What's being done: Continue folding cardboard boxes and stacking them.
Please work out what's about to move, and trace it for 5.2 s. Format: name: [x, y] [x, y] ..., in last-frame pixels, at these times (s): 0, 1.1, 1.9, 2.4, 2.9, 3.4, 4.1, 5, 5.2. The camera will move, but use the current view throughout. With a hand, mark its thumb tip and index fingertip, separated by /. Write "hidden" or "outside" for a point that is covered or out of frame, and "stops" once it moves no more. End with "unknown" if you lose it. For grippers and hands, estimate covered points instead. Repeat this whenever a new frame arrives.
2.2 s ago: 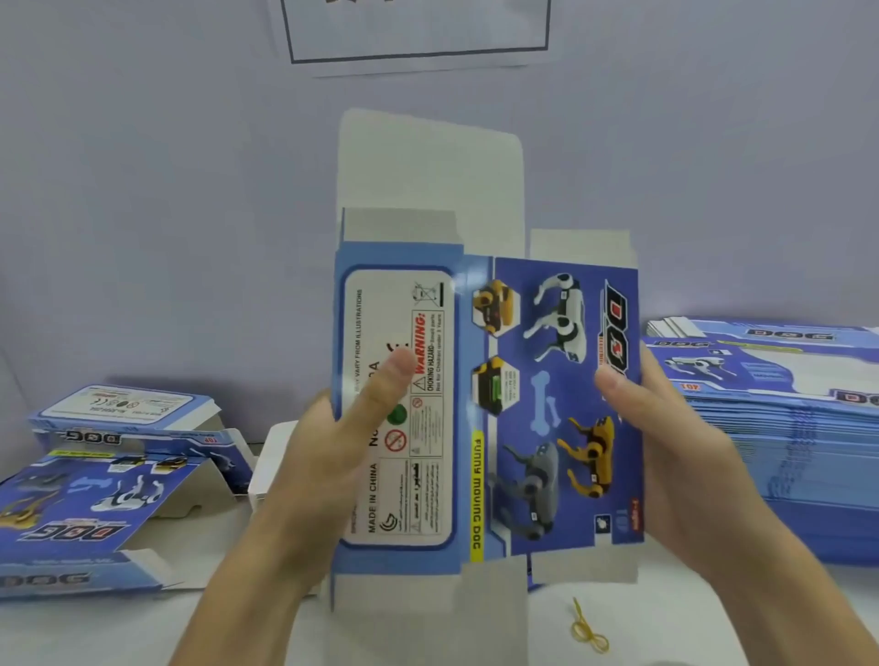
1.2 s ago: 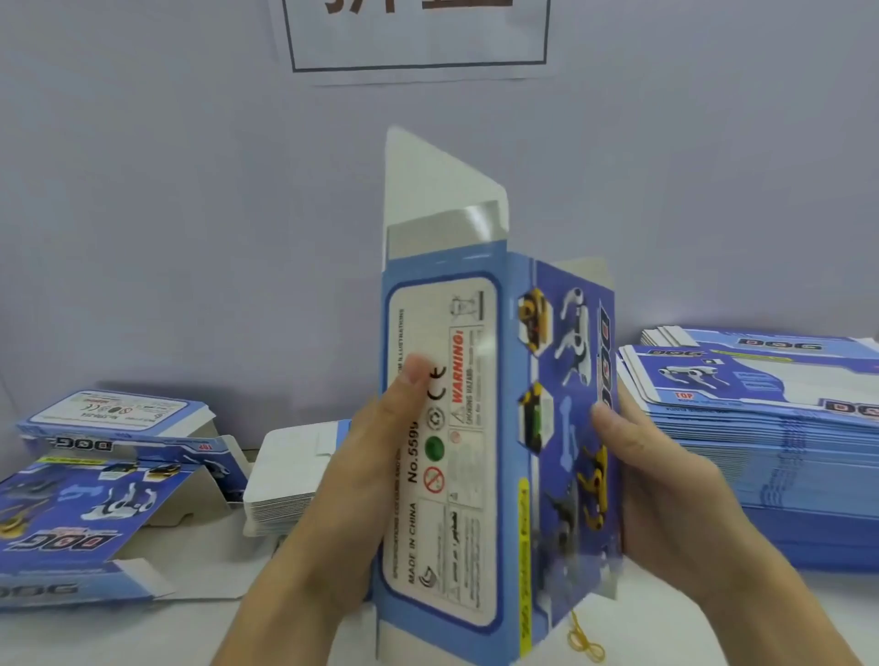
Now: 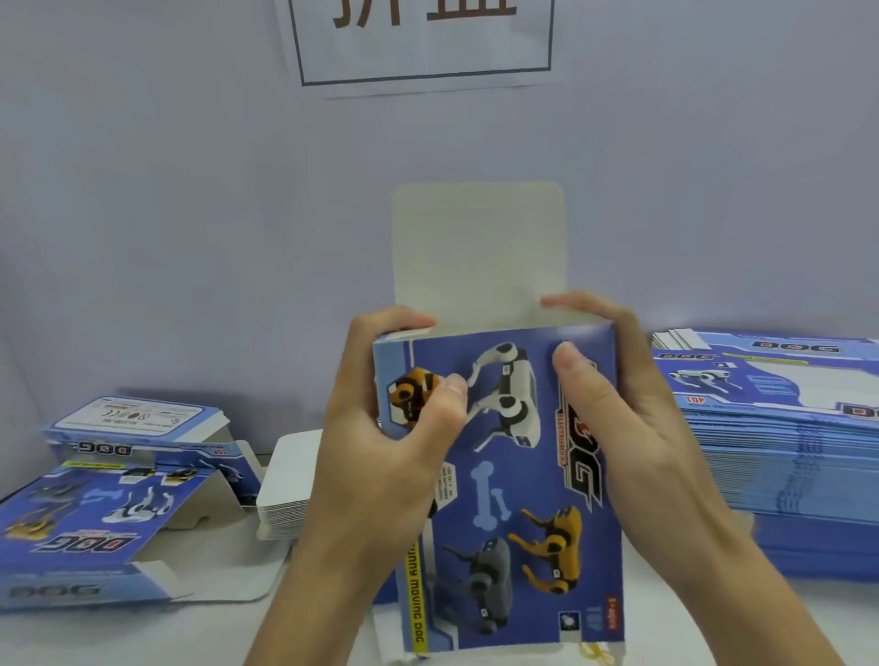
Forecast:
blue robot dog toy box: [505, 483] [492, 504] [495, 494] [499, 491] [493, 505] [507, 506] [449, 427] [508, 396] [450, 472]
left hand: [469, 377]/[447, 335] [357, 316]/[406, 355] [421, 345]/[439, 343] [422, 337]/[437, 329] [444, 360]/[458, 345] [423, 354]/[496, 371] [362, 313]/[360, 304] [396, 374]/[359, 356] [393, 362]/[370, 333]
right hand: [562, 343]/[547, 304] [591, 396]/[523, 329] [566, 364]/[542, 345] [558, 370]/[542, 349] [530, 406]/[543, 385] [577, 411]/[562, 381] [605, 347]/[603, 304] [551, 379]/[621, 320] [493, 463]/[558, 321]

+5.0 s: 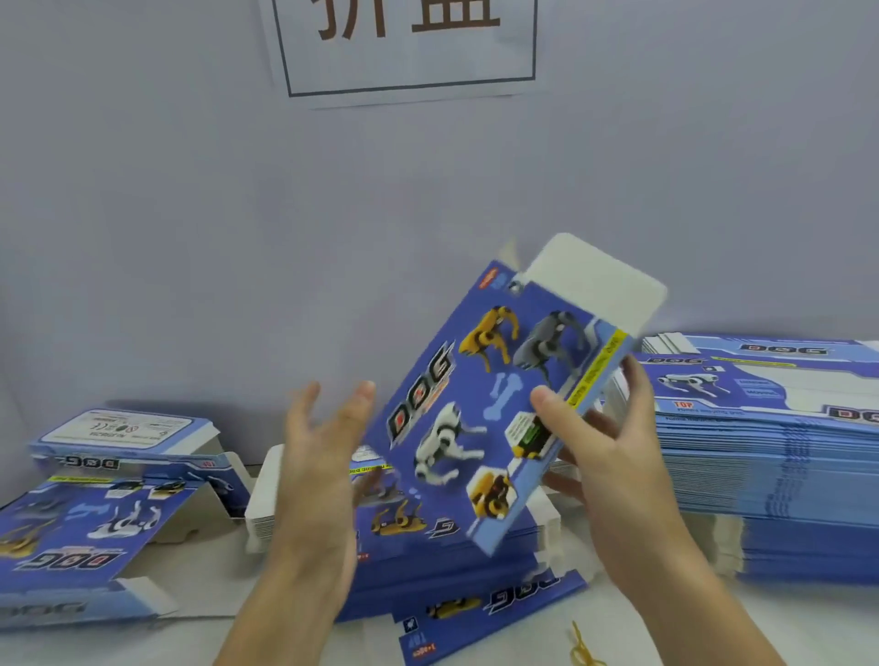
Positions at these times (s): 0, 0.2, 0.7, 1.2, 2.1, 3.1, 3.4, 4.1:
blue robot dog toy box: [494, 405] [436, 483] [489, 517] [473, 519] [483, 546] [512, 532] [488, 573] [497, 591]
left hand: [381, 384]/[346, 366] [376, 374]/[356, 343] [437, 401]/[396, 346] [433, 387]/[403, 332] [405, 401]/[404, 330] [390, 373]/[439, 396] [367, 399]/[382, 435] [439, 441]/[432, 412]
right hand: [535, 388]/[606, 327] [477, 473]/[542, 329] [531, 397]/[528, 335] [500, 397]/[502, 328] [537, 408]/[519, 333] [525, 392]/[534, 351] [489, 407]/[492, 467] [513, 426]/[495, 409]

